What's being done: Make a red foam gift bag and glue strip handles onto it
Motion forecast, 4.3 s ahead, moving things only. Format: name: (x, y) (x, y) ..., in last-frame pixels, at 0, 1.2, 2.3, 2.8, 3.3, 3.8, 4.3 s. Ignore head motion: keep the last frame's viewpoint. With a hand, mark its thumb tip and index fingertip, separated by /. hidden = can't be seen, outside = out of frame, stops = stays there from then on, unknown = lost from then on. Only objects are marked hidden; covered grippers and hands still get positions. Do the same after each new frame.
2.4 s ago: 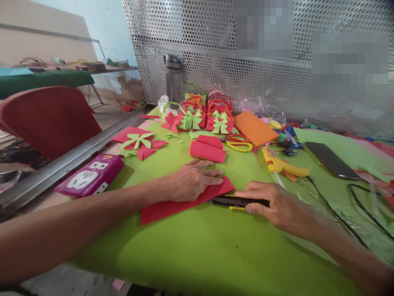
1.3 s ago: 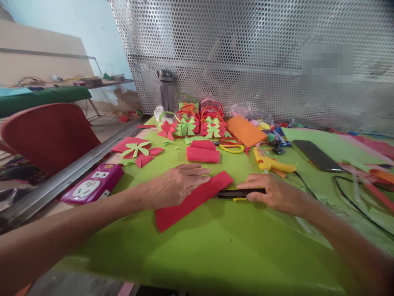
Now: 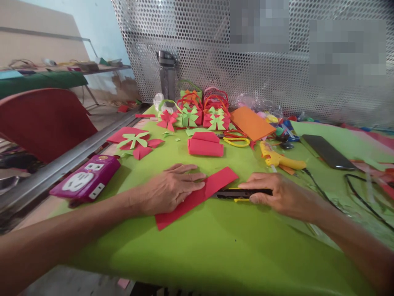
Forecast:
black and yellow utility knife: (243, 195) (233, 202) (222, 208) (223, 210) (214, 218) (211, 220) (194, 231)
right hand: (247, 197)/(234, 190) (239, 202)/(225, 196) (230, 205)/(217, 199) (231, 208)/(218, 203) (226, 212)/(215, 211) (223, 215)/(209, 208) (213, 221)/(204, 225)

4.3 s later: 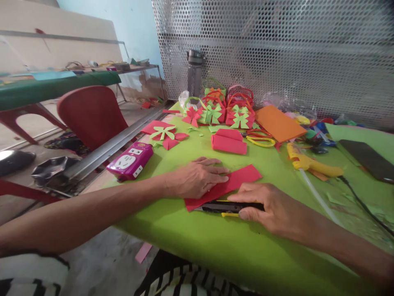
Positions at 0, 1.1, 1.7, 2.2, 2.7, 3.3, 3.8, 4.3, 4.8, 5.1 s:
black and yellow utility knife: (232, 208) (285, 165) (300, 174) stops
red foam strip: (222, 187) (229, 177) (227, 171) (237, 157) (245, 158) (241, 161) (244, 178) (231, 176) (228, 173) (226, 172)
folded red foam bag: (229, 142) (229, 142) (229, 142) (230, 132) stops
left hand: (215, 183)/(230, 181) (220, 186)/(225, 179) (202, 172)/(225, 173) (224, 154)/(232, 147) (242, 157)/(239, 151) (220, 139)/(225, 143) (224, 160)/(224, 168) (188, 167)/(196, 169) (197, 164)/(204, 167) (198, 164)/(207, 161)
right hand: (238, 210)/(229, 212) (293, 173)/(294, 159) (255, 188)/(256, 179) (266, 170)/(264, 174) (284, 165)/(270, 167) (293, 169)/(276, 169) (267, 171)/(266, 180) (284, 193)/(270, 190) (250, 191)/(257, 187) (264, 184)/(256, 187)

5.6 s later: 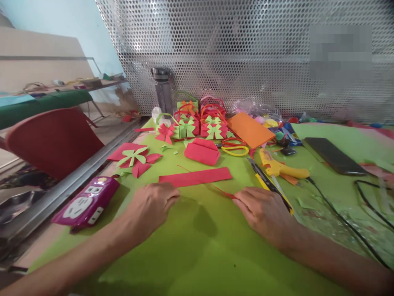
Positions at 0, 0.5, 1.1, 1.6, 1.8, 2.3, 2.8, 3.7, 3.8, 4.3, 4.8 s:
red foam strip: (212, 187) (211, 188) (213, 204) (206, 202) (204, 200) (204, 203) stops
right hand: (237, 197)/(239, 206) (237, 197)/(239, 207) (236, 208)/(237, 215) (234, 208)/(236, 213) (234, 204)/(236, 211) (235, 204)/(239, 214) (234, 202)/(241, 212) stops

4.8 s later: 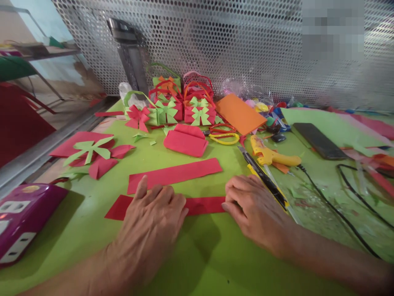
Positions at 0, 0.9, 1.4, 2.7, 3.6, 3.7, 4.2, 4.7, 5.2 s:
red foam strip: (190, 206) (190, 206) (190, 206) (189, 206) (190, 207) (191, 206) (185, 204) (184, 206) (181, 207)
left hand: (181, 203)/(176, 216) (178, 203)/(175, 213) (175, 203)/(175, 214) (179, 201)/(175, 216) (180, 202)/(176, 215) (178, 206)/(178, 215) (178, 214)/(191, 212) stops
right hand: (227, 199)/(232, 210) (228, 199)/(229, 210) (224, 200)/(230, 214) (227, 200)/(232, 213) (229, 198)/(222, 199) (225, 211)/(208, 205) (220, 221)/(200, 211) (224, 223)/(205, 212) (254, 225)/(230, 214)

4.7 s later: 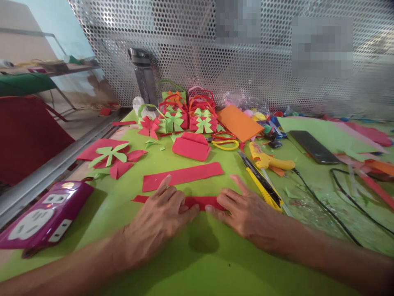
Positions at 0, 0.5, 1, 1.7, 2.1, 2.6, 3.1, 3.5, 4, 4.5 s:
red foam strip: (191, 202) (189, 203) (191, 199) (195, 199) (197, 204) (203, 195) (181, 199) stops
left hand: (188, 209)/(196, 208) (188, 207)/(196, 207) (190, 205)/(194, 206) (185, 203)/(191, 207) (186, 203)/(194, 208) (196, 201)/(199, 205) (161, 199)/(168, 198) (156, 204)/(164, 206) (158, 200)/(164, 200) (159, 197)/(156, 207)
right hand: (226, 217)/(209, 208) (252, 220)/(231, 210) (213, 201)/(217, 209) (231, 201)/(243, 210) (238, 192)/(244, 202) (207, 203)/(201, 200) (210, 204)/(207, 205) (210, 204)/(206, 205) (208, 201)/(207, 208) (207, 196)/(209, 206)

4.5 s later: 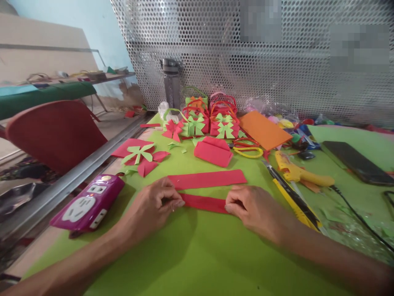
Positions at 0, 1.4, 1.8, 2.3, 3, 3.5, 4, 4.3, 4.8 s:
red foam strip: (202, 203) (200, 204) (200, 204) (212, 204) (204, 204) (206, 205) (221, 206) (216, 206) (208, 205)
left hand: (183, 198)/(179, 208) (177, 197)/(170, 207) (176, 199)/(170, 208) (171, 204)/(209, 199) (156, 210)/(187, 207) (177, 217)/(189, 209) (212, 238)/(216, 215) (214, 256)/(211, 218) (207, 262)/(200, 230)
right hand: (230, 204)/(232, 215) (235, 204)/(238, 215) (234, 204)/(237, 216) (230, 205)/(228, 206) (231, 206)/(229, 208) (229, 205)/(228, 206) (242, 192)/(242, 196) (240, 209)/(243, 215) (220, 208)/(240, 213)

